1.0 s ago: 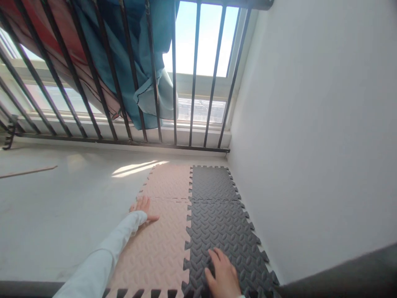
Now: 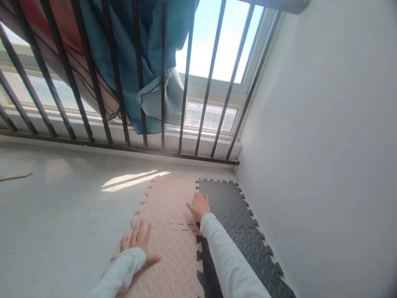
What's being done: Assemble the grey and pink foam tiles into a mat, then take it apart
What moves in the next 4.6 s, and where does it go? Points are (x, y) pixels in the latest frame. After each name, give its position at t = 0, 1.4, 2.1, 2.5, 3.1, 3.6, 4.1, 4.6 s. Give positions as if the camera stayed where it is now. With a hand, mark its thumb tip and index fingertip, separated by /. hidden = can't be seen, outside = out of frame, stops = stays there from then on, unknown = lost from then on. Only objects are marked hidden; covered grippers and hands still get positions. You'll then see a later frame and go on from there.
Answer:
left hand: (156, 260)/(149, 227) (152, 265)/(147, 230) (153, 262)/(148, 229) (155, 258)/(148, 228) (155, 255)/(147, 226) (158, 260)/(158, 227) outside outside
right hand: (187, 203)/(193, 195) (189, 191)/(196, 181) (193, 205)/(196, 197) (192, 218)/(195, 208) (188, 245)/(191, 231) outside outside outside

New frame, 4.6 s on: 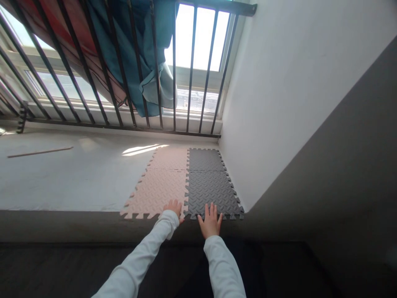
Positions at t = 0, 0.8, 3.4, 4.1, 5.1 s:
left hand: (183, 222)/(181, 203) (183, 221)/(180, 204) (193, 289)/(188, 283) (168, 224)/(167, 216) (160, 213)/(164, 207)
right hand: (200, 214)/(206, 204) (200, 214)/(206, 204) (227, 292)/outside (200, 217)/(205, 206) (199, 216)/(202, 206)

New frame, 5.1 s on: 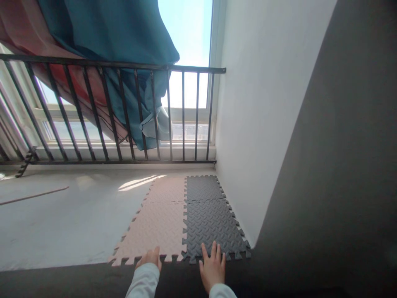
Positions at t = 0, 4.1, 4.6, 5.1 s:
pink foam tile: (155, 229) hidden hidden (100, 217)
pink foam tile: (167, 189) (138, 238) (139, 241) (138, 247)
right hand: (199, 259)/(202, 244) (125, 281)/(123, 295) (148, 272)/(150, 282) (165, 272)/(168, 271)

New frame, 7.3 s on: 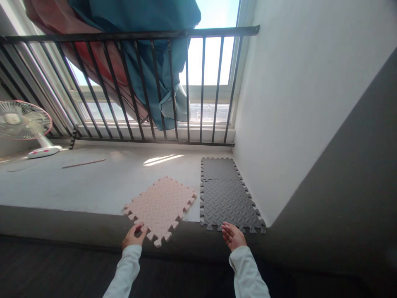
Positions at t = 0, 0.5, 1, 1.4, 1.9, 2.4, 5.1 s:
pink foam tile: (161, 206) (161, 206) (142, 203) (135, 206) (136, 208) (137, 208) (170, 184)
left hand: (145, 228)/(143, 226) (145, 229)/(145, 228) (132, 223)/(128, 228) (134, 228)/(130, 233) (128, 233)/(125, 237) (129, 231)/(128, 235) unknown

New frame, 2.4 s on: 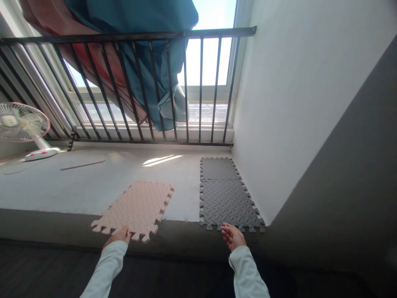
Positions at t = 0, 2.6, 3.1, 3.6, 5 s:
pink foam tile: (136, 209) (169, 184) stops
grey foam tile: (219, 169) hidden hidden (230, 146) (137, 206)

